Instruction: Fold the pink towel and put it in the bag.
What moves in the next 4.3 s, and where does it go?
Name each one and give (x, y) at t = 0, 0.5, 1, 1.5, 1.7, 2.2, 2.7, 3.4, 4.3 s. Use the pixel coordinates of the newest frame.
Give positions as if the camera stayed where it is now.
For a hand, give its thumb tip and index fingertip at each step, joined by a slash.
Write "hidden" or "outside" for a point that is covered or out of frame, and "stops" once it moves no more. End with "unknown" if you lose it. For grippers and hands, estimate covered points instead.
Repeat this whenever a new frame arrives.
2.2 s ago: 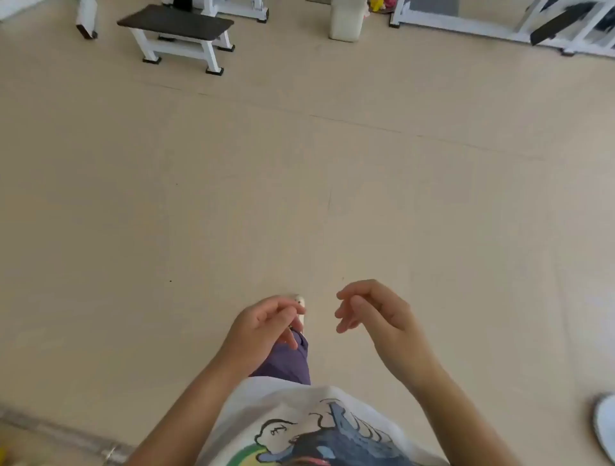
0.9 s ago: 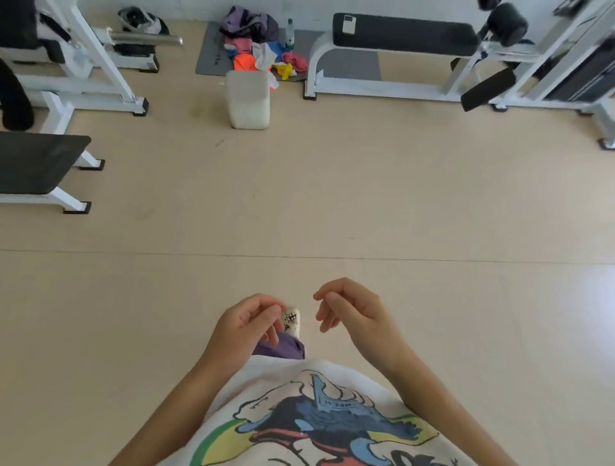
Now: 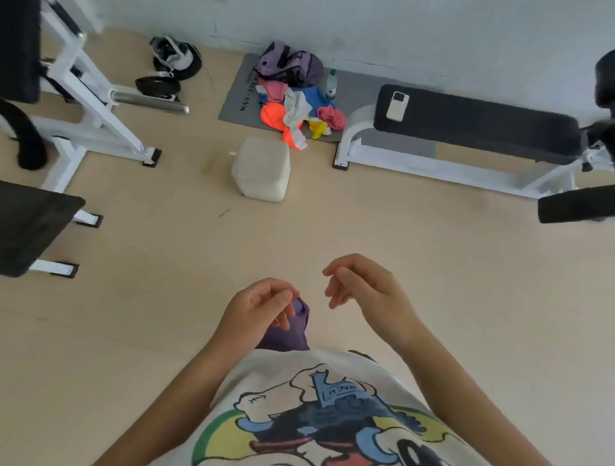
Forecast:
pink towel: (274, 89) (274, 89) (274, 89) (274, 89) (274, 89) (274, 89) (274, 89) (279, 84) (270, 51)
left hand: (284, 294)/(298, 298) (285, 66)/(293, 68) outside outside outside outside (274, 60)/(275, 61) (277, 86)/(275, 87) (269, 16)/(268, 19)
right hand: (342, 272)/(326, 278) (329, 92)/(318, 93) outside outside outside outside (290, 65)/(289, 66) (285, 85)/(284, 87) (274, 18)/(271, 19)

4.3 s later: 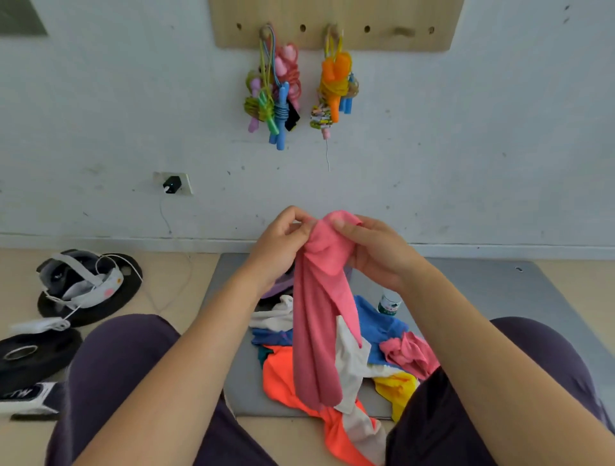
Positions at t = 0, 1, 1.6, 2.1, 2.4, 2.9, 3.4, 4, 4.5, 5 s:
pink towel: (322, 303) (347, 281) (343, 286) (344, 289) (348, 293) (334, 286) (346, 284) (328, 294) (333, 282) (321, 291)
left hand: (313, 221)/(315, 228) (338, 254)/(338, 249) (346, 253)/(345, 249) (337, 259)/(331, 257) (321, 269)/(318, 275) (344, 254)/(343, 260) (323, 263)/(319, 266) (344, 254)/(341, 256) (343, 252)/(341, 259) (324, 246)/(319, 254)
right hand: (333, 224)/(322, 226) (357, 236)/(357, 253) (355, 244)/(353, 251) (352, 242)/(354, 256) (365, 235)/(367, 246) (344, 260)/(336, 251) (363, 242)/(363, 245) (344, 263)/(347, 266) (344, 266)/(337, 243) (355, 251)/(351, 238)

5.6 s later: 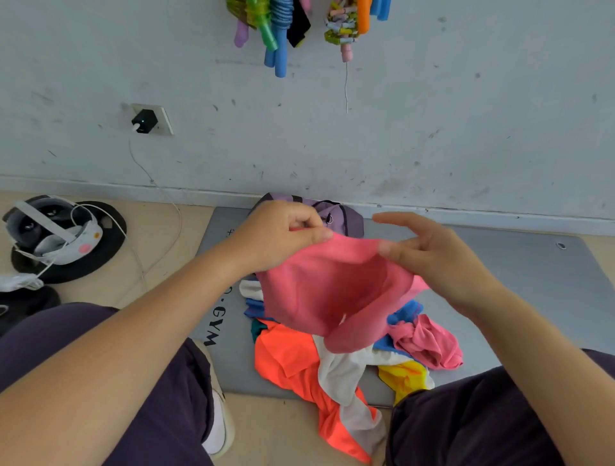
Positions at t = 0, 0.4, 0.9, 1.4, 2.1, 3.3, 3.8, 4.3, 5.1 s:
pink towel: (336, 286) (340, 309) (337, 289) (343, 313) (362, 307) (332, 269) (349, 261) (352, 260) (337, 305)
left hand: (329, 234)/(320, 243) (328, 238)/(321, 244) (327, 224)/(328, 229) (345, 232)/(346, 239) (364, 267)/(379, 257) (283, 218)/(290, 214) (291, 225)/(295, 220) (279, 190)/(264, 200) (347, 243)/(350, 246)
right hand: (376, 246)/(372, 224) (372, 252)/(376, 260) (369, 267)/(347, 243) (354, 270)/(351, 280) (368, 258)/(384, 254) (412, 249)/(410, 242) (421, 243)/(421, 242) (420, 221)/(435, 234) (361, 261)/(361, 258)

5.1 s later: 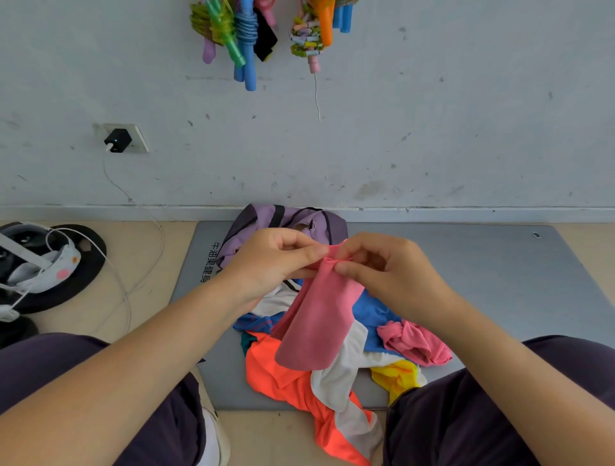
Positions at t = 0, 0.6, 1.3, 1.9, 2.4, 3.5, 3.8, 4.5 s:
pink towel: (317, 312) (327, 294) (338, 269) (345, 289) (339, 268) (339, 257) (348, 288) (341, 258)
left hand: (323, 250)/(326, 253) (326, 258)/(324, 248) (297, 229)/(302, 228) (326, 255)/(333, 241) (308, 214)/(308, 231) (301, 225)/(298, 226) (326, 234)/(334, 230) (303, 212)/(285, 179)
right hand: (337, 267)/(337, 264) (360, 267)/(357, 241) (377, 249)/(374, 232) (393, 199)/(378, 209) (378, 215)/(374, 214) (384, 218)/(383, 232) (398, 201)/(389, 218) (382, 211)/(385, 201)

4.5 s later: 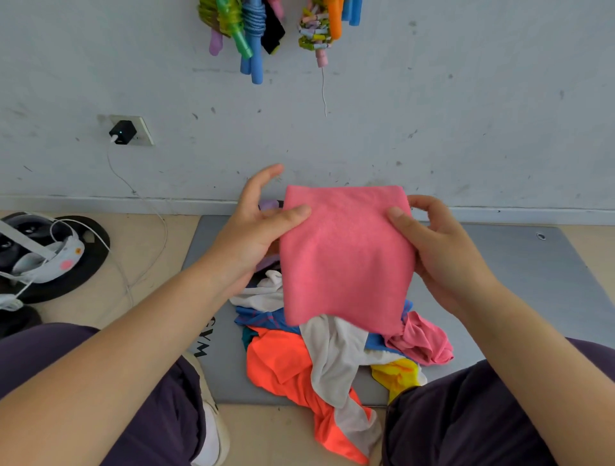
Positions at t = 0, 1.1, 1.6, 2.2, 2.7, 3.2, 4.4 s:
pink towel: (346, 255) (351, 238) (345, 246) (322, 218) (313, 238) (303, 229) (300, 241)
purple duffel bag: (269, 207) (269, 207) (269, 207) (269, 207) (269, 207) (271, 203) (282, 184)
left hand: (309, 207)/(291, 174) (317, 236)/(312, 197) (304, 212)/(312, 212) (325, 199)/(327, 213) (307, 239)/(305, 234) (271, 249)/(265, 263) (284, 221)/(267, 194)
right hand: (388, 208)/(392, 198) (384, 234)/(378, 202) (383, 217)/(363, 229) (306, 252)/(324, 246) (312, 233)/(310, 245) (302, 226)/(303, 230) (298, 239)/(304, 236)

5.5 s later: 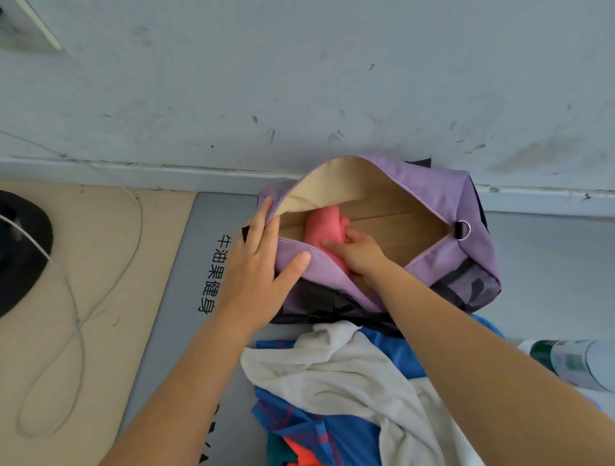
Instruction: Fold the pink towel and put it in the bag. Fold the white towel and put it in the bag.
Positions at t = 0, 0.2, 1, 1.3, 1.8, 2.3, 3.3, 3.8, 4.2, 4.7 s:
pink towel: (325, 233) (314, 237) (303, 234) stops
purple duffel bag: (373, 240) (367, 242) (420, 288) stops
left hand: (306, 250)/(280, 204) (305, 261)/(275, 204) (397, 296)/(380, 305) outside/(423, 421) outside unknown
right hand: (323, 241)/(333, 234) (324, 245)/(331, 243) (458, 340)/(456, 345) outside outside unknown

